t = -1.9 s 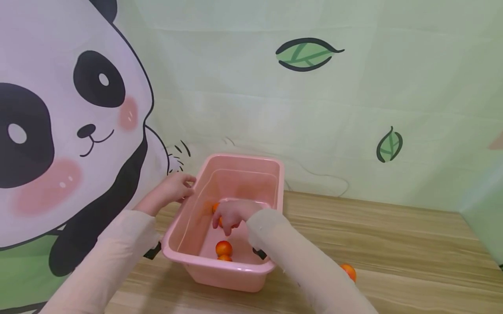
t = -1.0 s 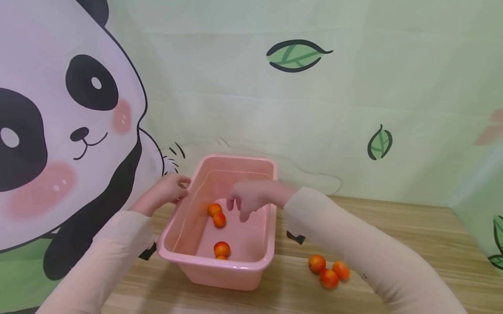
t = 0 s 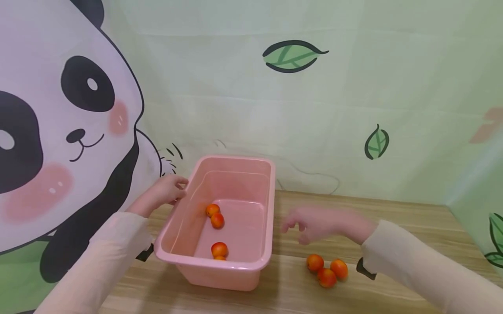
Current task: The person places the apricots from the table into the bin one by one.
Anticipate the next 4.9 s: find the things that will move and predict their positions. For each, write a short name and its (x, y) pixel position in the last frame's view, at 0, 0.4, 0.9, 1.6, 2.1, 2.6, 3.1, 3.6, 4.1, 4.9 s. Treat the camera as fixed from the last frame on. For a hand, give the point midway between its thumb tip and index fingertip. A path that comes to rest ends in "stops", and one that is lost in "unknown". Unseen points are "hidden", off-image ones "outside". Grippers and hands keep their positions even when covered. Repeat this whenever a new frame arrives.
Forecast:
orange-red apricot: (314, 263) (314, 263) (314, 263) (313, 265) (312, 264) (310, 255) (306, 242) (300, 225) (283, 212) (245, 204)
right hand: (286, 231) (298, 243) (302, 250) (306, 256) (303, 257) (300, 248) (295, 236) (290, 221) (274, 210) (237, 202)

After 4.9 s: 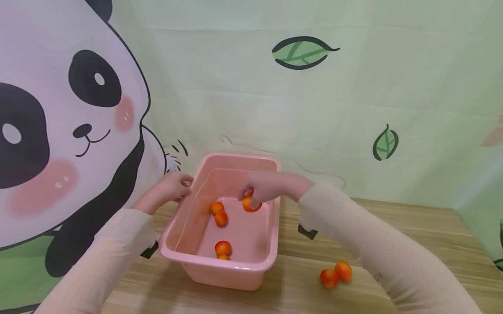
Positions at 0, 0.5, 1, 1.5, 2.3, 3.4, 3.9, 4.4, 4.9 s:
orange-red apricot: (251, 203) (232, 203) (220, 210) (219, 217) (221, 232) stops
right hand: (243, 201) (226, 202) (214, 208) (212, 213) (215, 214) (249, 213) (297, 232) (324, 249) (330, 262)

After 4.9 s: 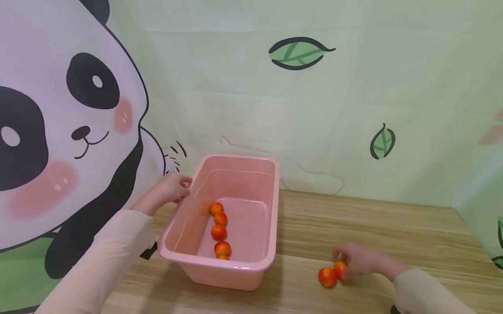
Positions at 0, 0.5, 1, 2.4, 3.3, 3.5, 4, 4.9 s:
orange-red apricot: (341, 270) (342, 269) (338, 250) (278, 202) (244, 221) (241, 224) (242, 231) (245, 250)
right hand: (329, 260) (332, 262) (328, 244) (271, 200) (239, 220) (236, 223) (237, 230) (240, 219)

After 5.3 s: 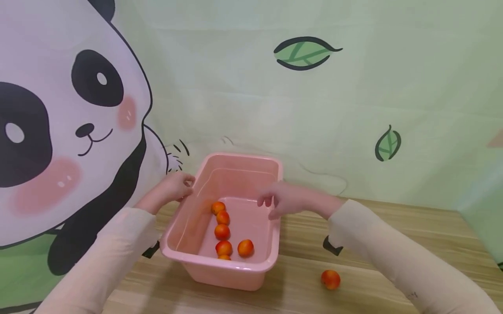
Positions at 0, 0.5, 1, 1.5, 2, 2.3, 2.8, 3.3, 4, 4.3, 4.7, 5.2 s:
orange-red apricot: (330, 279) (330, 279) (330, 279) (330, 279) (329, 279) (331, 280) (329, 282) (324, 268) (315, 241) (307, 226) (292, 208) (269, 200)
right hand: (261, 208) (292, 221) (308, 242) (316, 260) (320, 271) (321, 272) (319, 272) (315, 260) (305, 236) (297, 223) (282, 208) (261, 198)

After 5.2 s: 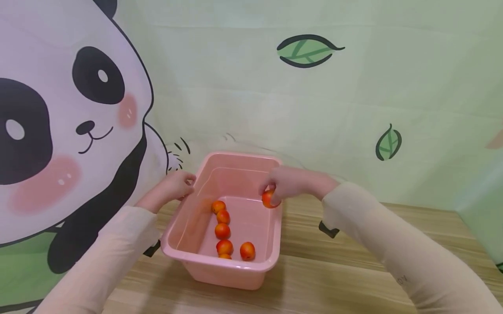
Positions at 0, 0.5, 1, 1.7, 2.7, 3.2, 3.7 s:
orange-red apricot: (270, 199) (251, 197) (235, 200) (232, 208) (241, 230) stops
right hand: (263, 197) (244, 197) (229, 198) (225, 205) (229, 214) (227, 211) (237, 204)

